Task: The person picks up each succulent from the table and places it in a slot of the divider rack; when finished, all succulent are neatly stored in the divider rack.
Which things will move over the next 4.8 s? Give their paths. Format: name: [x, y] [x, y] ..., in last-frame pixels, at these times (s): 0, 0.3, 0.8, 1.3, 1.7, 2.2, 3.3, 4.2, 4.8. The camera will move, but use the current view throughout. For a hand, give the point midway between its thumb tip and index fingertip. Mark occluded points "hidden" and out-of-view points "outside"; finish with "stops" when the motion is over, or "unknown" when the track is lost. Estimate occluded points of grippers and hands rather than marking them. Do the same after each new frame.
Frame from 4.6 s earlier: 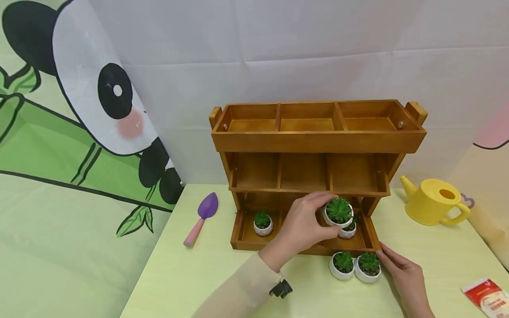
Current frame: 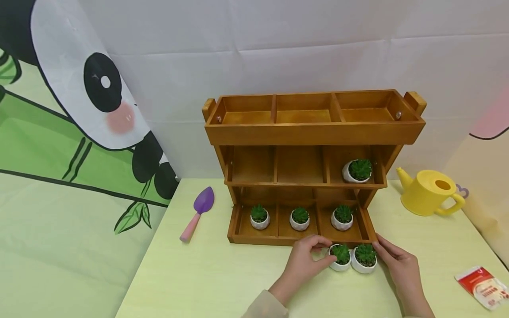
succulent in white pot: [340, 257] [339, 257] [340, 258] [340, 259] [339, 260] [336, 260] [316, 226] [308, 175] [308, 166]
left hand: [327, 250] [330, 253] [333, 258] [333, 259] [332, 258] [330, 258] [310, 225] [302, 174] [303, 165]

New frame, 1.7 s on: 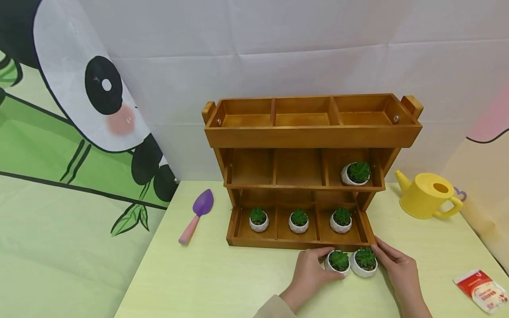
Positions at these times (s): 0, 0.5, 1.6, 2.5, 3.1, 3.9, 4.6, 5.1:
succulent in white pot: [338, 263] [335, 263] [315, 228] [307, 177] [307, 168] [304, 170] stops
left hand: [331, 261] [329, 261] [309, 227] [301, 177] [302, 167] [298, 169] stops

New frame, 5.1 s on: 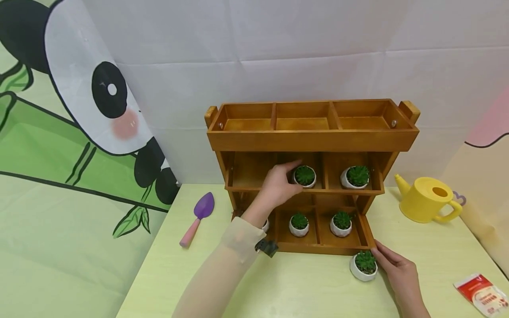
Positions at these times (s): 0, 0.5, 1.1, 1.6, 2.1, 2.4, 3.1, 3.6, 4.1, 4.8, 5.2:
left hand: [295, 173] [288, 179] [291, 203] [314, 235] [332, 251] [342, 259] [354, 263] [363, 266] [365, 267] [363, 268] [356, 267]

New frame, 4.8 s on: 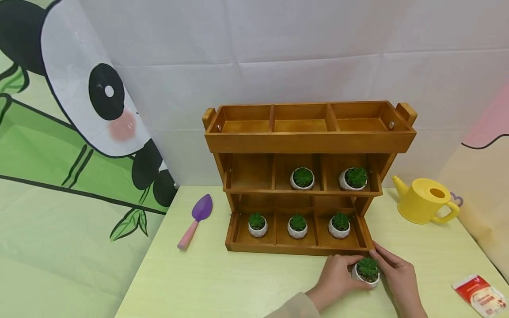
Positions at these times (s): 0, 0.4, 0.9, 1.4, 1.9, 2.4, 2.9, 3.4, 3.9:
succulent in white pot: [367, 272] [359, 271] [342, 259] [317, 239] [290, 211] [260, 178] [256, 173] [254, 174] [250, 175]
left hand: [362, 270] [355, 269] [337, 257] [311, 236] [284, 210] [255, 178] [250, 172] [248, 175] [245, 175]

